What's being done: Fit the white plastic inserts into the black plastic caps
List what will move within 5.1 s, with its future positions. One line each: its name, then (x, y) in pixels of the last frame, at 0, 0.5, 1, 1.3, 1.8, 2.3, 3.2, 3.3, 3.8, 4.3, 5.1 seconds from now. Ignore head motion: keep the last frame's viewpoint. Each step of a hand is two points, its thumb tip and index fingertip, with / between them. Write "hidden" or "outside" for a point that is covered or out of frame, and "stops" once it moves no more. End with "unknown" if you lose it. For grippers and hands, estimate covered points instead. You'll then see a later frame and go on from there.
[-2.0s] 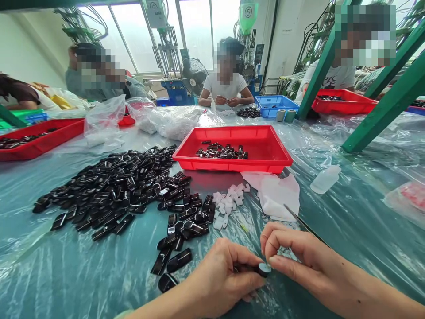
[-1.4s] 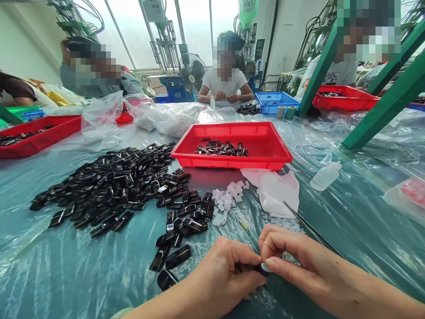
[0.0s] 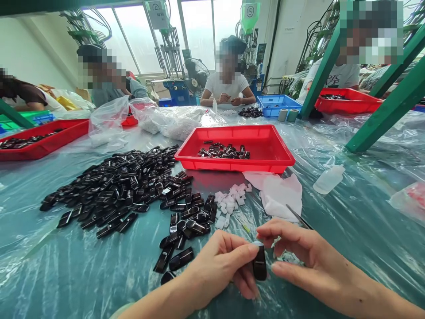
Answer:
black plastic cap: (260, 262) (260, 267) (228, 197) (230, 169) hidden hidden hidden hidden hidden hidden hidden
black plastic cap: hidden hidden hidden hidden hidden (198, 225) (261, 259) (258, 253) (259, 253) (267, 263) (271, 270)
translucent squeeze bottle: (329, 180) (329, 180) (329, 180) (329, 180) (329, 180) (329, 180) (329, 180) (329, 180) (311, 201) (288, 229) (285, 243)
left hand: (263, 244)/(262, 273) (265, 252)/(262, 279) (237, 194)/(235, 204) (232, 161)/(235, 170) (221, 183)/(221, 187) (201, 232)/(205, 236) (271, 256)/(259, 253) (270, 251)/(258, 248) (273, 254)/(258, 249) (284, 275)/(266, 263) (284, 282)/(273, 275)
right hand: (273, 263)/(257, 236) (264, 283)/(251, 255) (265, 274)/(250, 233) (267, 268)/(250, 236) (269, 266)/(252, 243) (270, 263)/(255, 247) (272, 276)/(253, 242) (275, 264)/(263, 229) unknown

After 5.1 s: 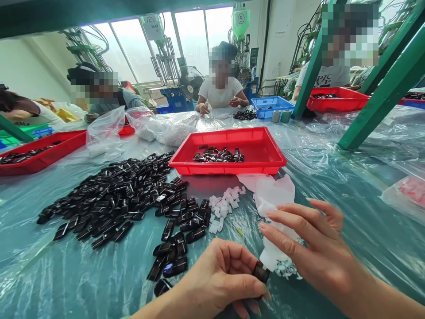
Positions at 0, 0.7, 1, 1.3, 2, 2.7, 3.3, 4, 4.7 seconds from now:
black plastic cap: (261, 274) (263, 278) (263, 278) (262, 278) (263, 282) (265, 283) (262, 279) (261, 276) (253, 270)
translucent squeeze bottle: (276, 245) (276, 248) (277, 247) (279, 250) (278, 250) (278, 250) (278, 250) (277, 241) (309, 184)
left hand: (272, 286)/(263, 279) (273, 292)/(262, 282) (274, 294)/(264, 284) (272, 293)/(265, 285) (274, 297)/(265, 286) (276, 299)/(266, 288) (275, 296)/(266, 285) (275, 294)/(263, 280) (264, 285)/(261, 272)
right hand: (292, 233)/(263, 233) (286, 244)/(264, 237) (286, 244)/(263, 235) (289, 238)/(264, 239) (283, 240)/(264, 240) (285, 239)/(264, 238) (288, 239)/(266, 237) (289, 227)/(265, 226) (296, 186)/(301, 174)

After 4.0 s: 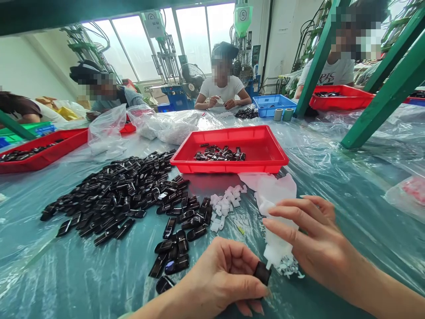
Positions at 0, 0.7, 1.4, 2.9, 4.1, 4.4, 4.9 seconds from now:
black plastic cap: (262, 274) (254, 269) (255, 267) (254, 264) (251, 265) (251, 263) (249, 259)
translucent squeeze bottle: (279, 239) (310, 182) stops
white plastic insert: hidden hidden hidden (258, 247) (253, 259) (253, 256) hidden
left hand: (277, 292)/(264, 278) (266, 283)/(262, 270) (262, 284)/(256, 271) (257, 281)/(255, 269) (259, 277)/(257, 274) (258, 276)/(256, 272) (259, 267)/(252, 261)
right hand: (291, 226)/(266, 224) (297, 185)/(303, 173) (283, 199)/(282, 187) (259, 249)/(256, 247) (264, 272)/(251, 276) (259, 270)/(250, 279) (268, 225)/(262, 230)

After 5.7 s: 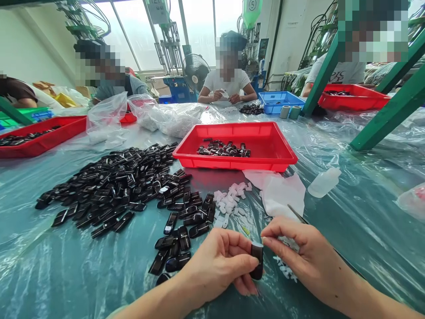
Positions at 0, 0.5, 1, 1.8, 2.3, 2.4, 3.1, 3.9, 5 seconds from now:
black plastic cap: (256, 261) (260, 266) (258, 263) (259, 262) (227, 158) (229, 146) hidden hidden hidden
white plastic insert: (262, 239) (261, 255) (261, 253) (260, 252) hidden hidden hidden hidden hidden
left hand: (266, 262)/(260, 261) (269, 277)/(266, 276) (266, 273)/(267, 274) (267, 269)/(266, 272) (231, 150)/(231, 154) (233, 138)/(231, 142) (183, 228)/(196, 225) (264, 241)/(252, 239) (264, 243)/(263, 261)
right hand: (266, 238)/(265, 249) (268, 250)/(265, 266) (270, 256)/(263, 264) (270, 255)/(259, 259) (270, 256)/(254, 244) (270, 255)/(254, 248) (267, 256)/(254, 255) (264, 275)/(257, 253) (265, 275)/(259, 254)

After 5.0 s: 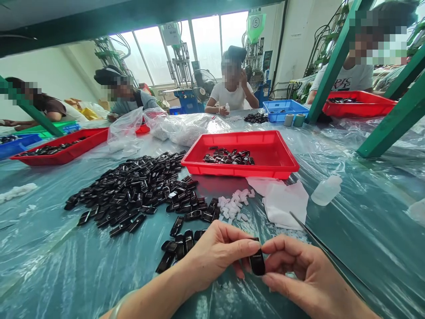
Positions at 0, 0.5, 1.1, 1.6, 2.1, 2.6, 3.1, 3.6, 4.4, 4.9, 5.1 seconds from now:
black plastic cap: (257, 259) (253, 258) (253, 252) (268, 267) (270, 273) (270, 275) (270, 278) (272, 281) (274, 285) (273, 284) (271, 282)
translucent squeeze bottle: (326, 191) (326, 191) (323, 187) (288, 232) (285, 241) (286, 246) (287, 248) (286, 249) stops
left hand: (263, 245)/(263, 264) (259, 241)/(257, 260) (265, 251)/(260, 255) (280, 283)/(279, 287) (281, 290)/(280, 297) (281, 290)/(281, 301) (280, 293)/(280, 307) (284, 298)/(278, 309) (285, 301)/(283, 313) (283, 299)/(282, 309) (280, 298)/(281, 305)
right hand: (265, 277)/(260, 257) (312, 196)/(340, 171) (310, 188)/(310, 185) (309, 225)/(275, 214) (302, 232)/(273, 225) (300, 235)/(274, 231) (296, 243)/(273, 236) (295, 244)/(273, 237) (294, 240)/(274, 236) (297, 238)/(274, 237) (298, 240)/(275, 239)

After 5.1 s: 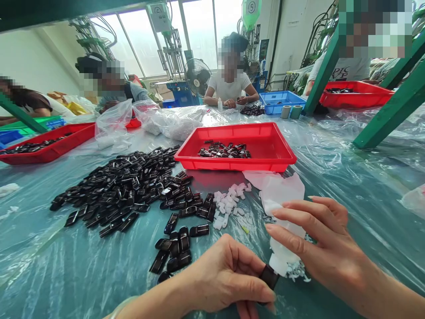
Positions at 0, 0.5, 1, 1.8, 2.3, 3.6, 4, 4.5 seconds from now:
black plastic cap: (268, 278) (270, 280) (270, 281) (262, 263) (258, 267) (252, 264) (252, 264) (254, 261)
translucent squeeze bottle: (284, 248) (283, 246) (285, 247) (313, 181) (314, 184) stops
left hand: (277, 295)/(278, 301) (280, 299)/(278, 308) (278, 299)/(280, 306) (269, 267)/(273, 275) (269, 282)/(269, 272) (268, 276)/(273, 281) (266, 275)/(274, 278) (268, 273)/(270, 280)
right hand: (296, 235)/(272, 235) (296, 240)/(271, 232) (295, 231)/(270, 233) (300, 186)/(307, 181) (273, 213)/(265, 211) (273, 263)/(256, 271) (275, 270)/(254, 275) (273, 266)/(254, 265)

